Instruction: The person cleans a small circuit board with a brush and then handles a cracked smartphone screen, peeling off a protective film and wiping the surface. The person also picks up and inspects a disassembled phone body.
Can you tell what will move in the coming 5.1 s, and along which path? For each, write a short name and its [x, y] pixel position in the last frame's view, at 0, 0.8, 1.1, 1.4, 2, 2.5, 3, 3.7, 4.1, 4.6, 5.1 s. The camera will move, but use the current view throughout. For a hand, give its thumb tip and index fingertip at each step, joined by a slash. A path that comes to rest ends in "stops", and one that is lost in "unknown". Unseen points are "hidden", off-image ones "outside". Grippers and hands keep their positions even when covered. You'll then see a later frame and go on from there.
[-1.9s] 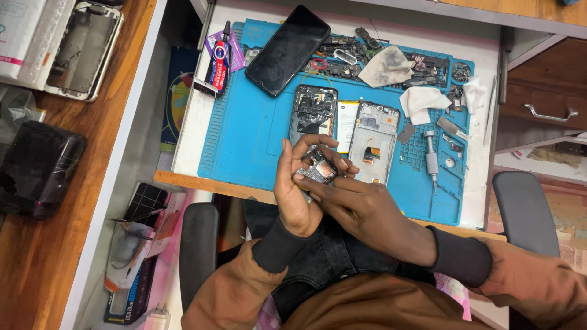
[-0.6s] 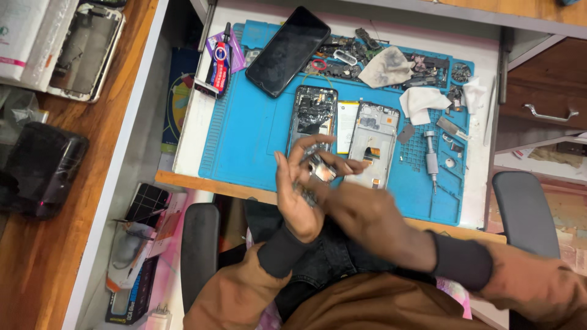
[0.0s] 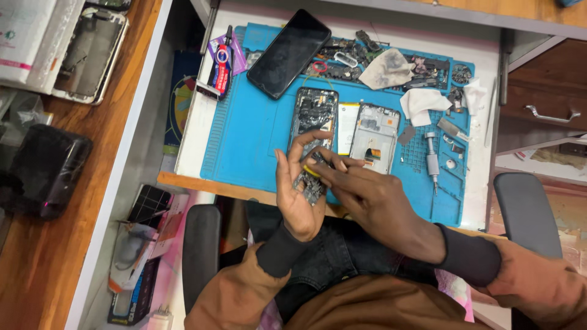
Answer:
yellow cleaning brush: [314, 171] [310, 174] [305, 184] [309, 178] [318, 167] [316, 173] hidden hidden [311, 181] stops
left hand: [273, 151]/[326, 135] [277, 150]/[322, 136] [279, 145]/[327, 134] [285, 144]/[327, 137] [287, 141]/[314, 135] [300, 142]/[334, 137] [289, 141]/[334, 137] stops
right hand: [335, 191]/[316, 168] [333, 195]/[317, 170] [333, 201]/[309, 180] [328, 213]/[306, 186] [345, 188]/[325, 168] [342, 194]/[315, 169] [328, 209]/[307, 183] [331, 213]/[306, 194] [332, 199]/[309, 173] stops

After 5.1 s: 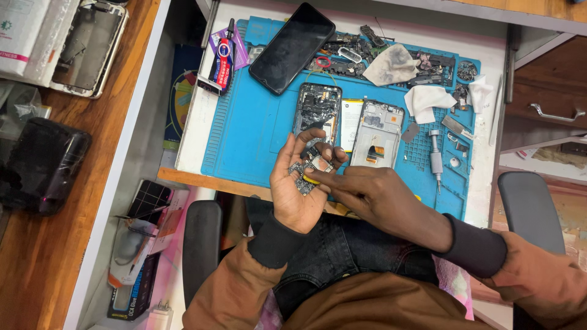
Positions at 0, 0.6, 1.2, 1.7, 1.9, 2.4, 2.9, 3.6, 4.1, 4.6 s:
small phone circuit board: [310, 171] [315, 169] [315, 172] [320, 170] [312, 169] [316, 176] [315, 169] [314, 174] [310, 171] [320, 179]
yellow cleaning brush: [311, 179] [311, 179] [311, 179] [322, 162] [326, 156] [314, 167] [313, 168] [313, 169] [318, 171] hidden
left hand: [287, 135]/[319, 135] [291, 136]/[327, 138] [280, 141]/[325, 137] [278, 141]/[325, 135] [272, 140]/[315, 131] [285, 143]/[327, 137] [284, 140]/[319, 136] [289, 140]/[325, 141] [281, 137]/[317, 133] [288, 141]/[330, 151]
right hand: [331, 197]/[309, 171] [331, 205]/[309, 179] [336, 200]/[313, 175] [330, 207]/[307, 185] [352, 176]/[330, 150] [337, 191]/[319, 168] [331, 206]/[308, 182] [338, 193]/[315, 167] [340, 195]/[320, 172] [335, 198]/[315, 173]

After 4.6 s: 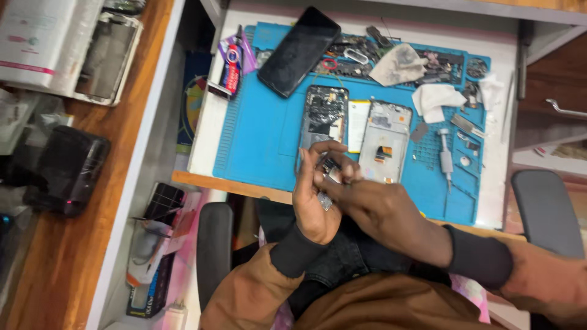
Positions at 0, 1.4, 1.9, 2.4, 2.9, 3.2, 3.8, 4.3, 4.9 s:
small phone circuit board: [328, 180] [314, 181] [320, 177] [323, 184] [309, 173] [307, 174] [313, 176] [312, 175] [306, 175]
yellow cleaning brush: hidden [318, 175] [324, 175] [330, 174] [336, 173] [329, 198] [324, 184] [318, 193] [323, 182]
left hand: [297, 143]/[339, 152] [279, 150]/[319, 142] [282, 151]/[324, 137] [290, 150]/[330, 140] [268, 146]/[308, 130] [267, 146]/[308, 132] [278, 148]/[318, 138] [282, 148]/[313, 145] [269, 147]/[303, 142]
right hand: [344, 199]/[324, 174] [342, 199]/[322, 179] [340, 213]/[318, 194] [341, 198]/[323, 180] [351, 184]/[339, 166] [351, 202]/[330, 189] [348, 196]/[330, 182] [344, 207]/[333, 195] [346, 193]/[334, 185]

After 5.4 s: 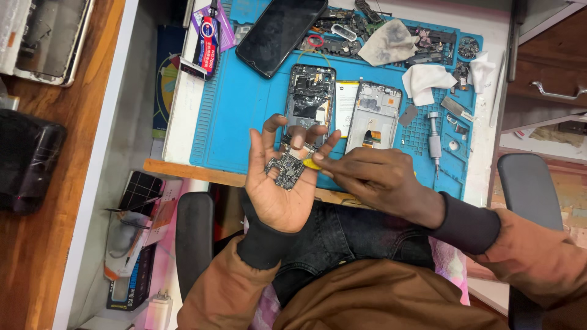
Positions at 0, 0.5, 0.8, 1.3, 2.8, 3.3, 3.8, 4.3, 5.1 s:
small phone circuit board: [290, 162] [292, 158] [290, 147] [302, 138] [319, 166] [313, 160] [324, 168] [305, 157] [312, 162]
yellow cleaning brush: [313, 164] [313, 167] [315, 179] [333, 130] [317, 152] [313, 153] [322, 142] [313, 160] [316, 156]
left hand: [250, 134]/[284, 124] [260, 141]/[280, 127] [262, 138]/[278, 125] [248, 135]/[298, 97] [297, 132]/[342, 133] [291, 130]/[337, 127] [300, 135]/[343, 127] [281, 128]/[331, 117] [277, 135]/[338, 126]
right hand: [333, 174]/[321, 161] [324, 178]/[314, 159] [330, 186]/[317, 167] [343, 144]/[336, 120] [341, 173]/[318, 147] [340, 173]/[319, 148] [340, 164]/[326, 136] [338, 177]/[318, 158] [338, 171]/[325, 151]

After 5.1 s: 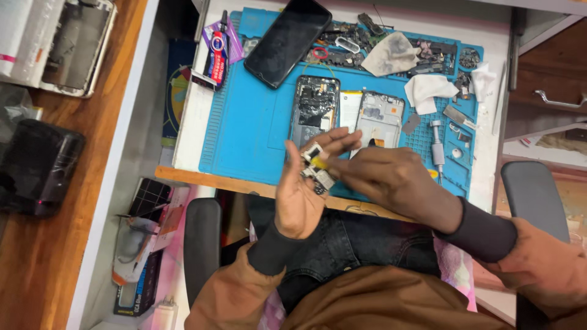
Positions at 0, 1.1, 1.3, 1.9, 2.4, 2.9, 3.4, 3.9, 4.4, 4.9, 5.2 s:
small phone circuit board: [316, 169] [327, 174] [327, 173] [324, 169] [325, 169] [315, 168] [327, 175] [317, 173] stops
yellow cleaning brush: [320, 163] [335, 185] [346, 160] [345, 142] [332, 156] [318, 174] [325, 151] [315, 180] [320, 168] [326, 155] [319, 170]
left hand: [283, 143]/[342, 134] [293, 141]/[355, 135] [292, 137]/[355, 130] [286, 137]/[341, 118] [290, 136]/[342, 118] [284, 136]/[338, 122] [296, 135]/[349, 127] [288, 137]/[347, 128] stops
right hand: [342, 178]/[330, 159] [359, 189]/[339, 178] [361, 171]/[348, 151] [358, 150]/[350, 132] [348, 165]/[339, 149] [343, 183]/[327, 170] [342, 163]/[331, 147] [336, 192]/[322, 176] [339, 182]/[325, 163] [343, 169]/[333, 152] [336, 181]/[324, 166]

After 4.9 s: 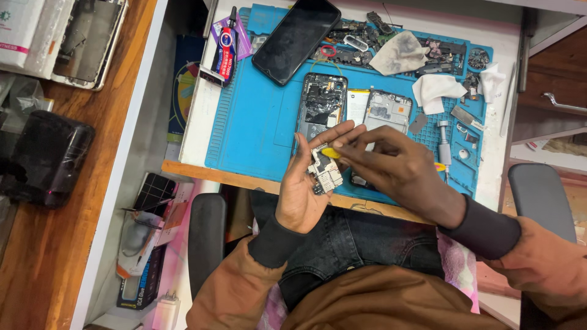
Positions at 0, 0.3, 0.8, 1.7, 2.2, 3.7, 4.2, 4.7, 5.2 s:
yellow cleaning brush: [332, 153] [324, 168] [329, 157] [331, 153] [317, 181] [326, 159] [322, 161] [328, 154] [316, 176]
right hand: [348, 168]/[339, 150] [341, 180]/[329, 164] [348, 173]/[336, 151] [346, 167]/[337, 151] [341, 194]/[324, 179] [344, 174]/[334, 159] [340, 177]/[335, 163] [347, 174]/[335, 153] [340, 189]/[325, 172]

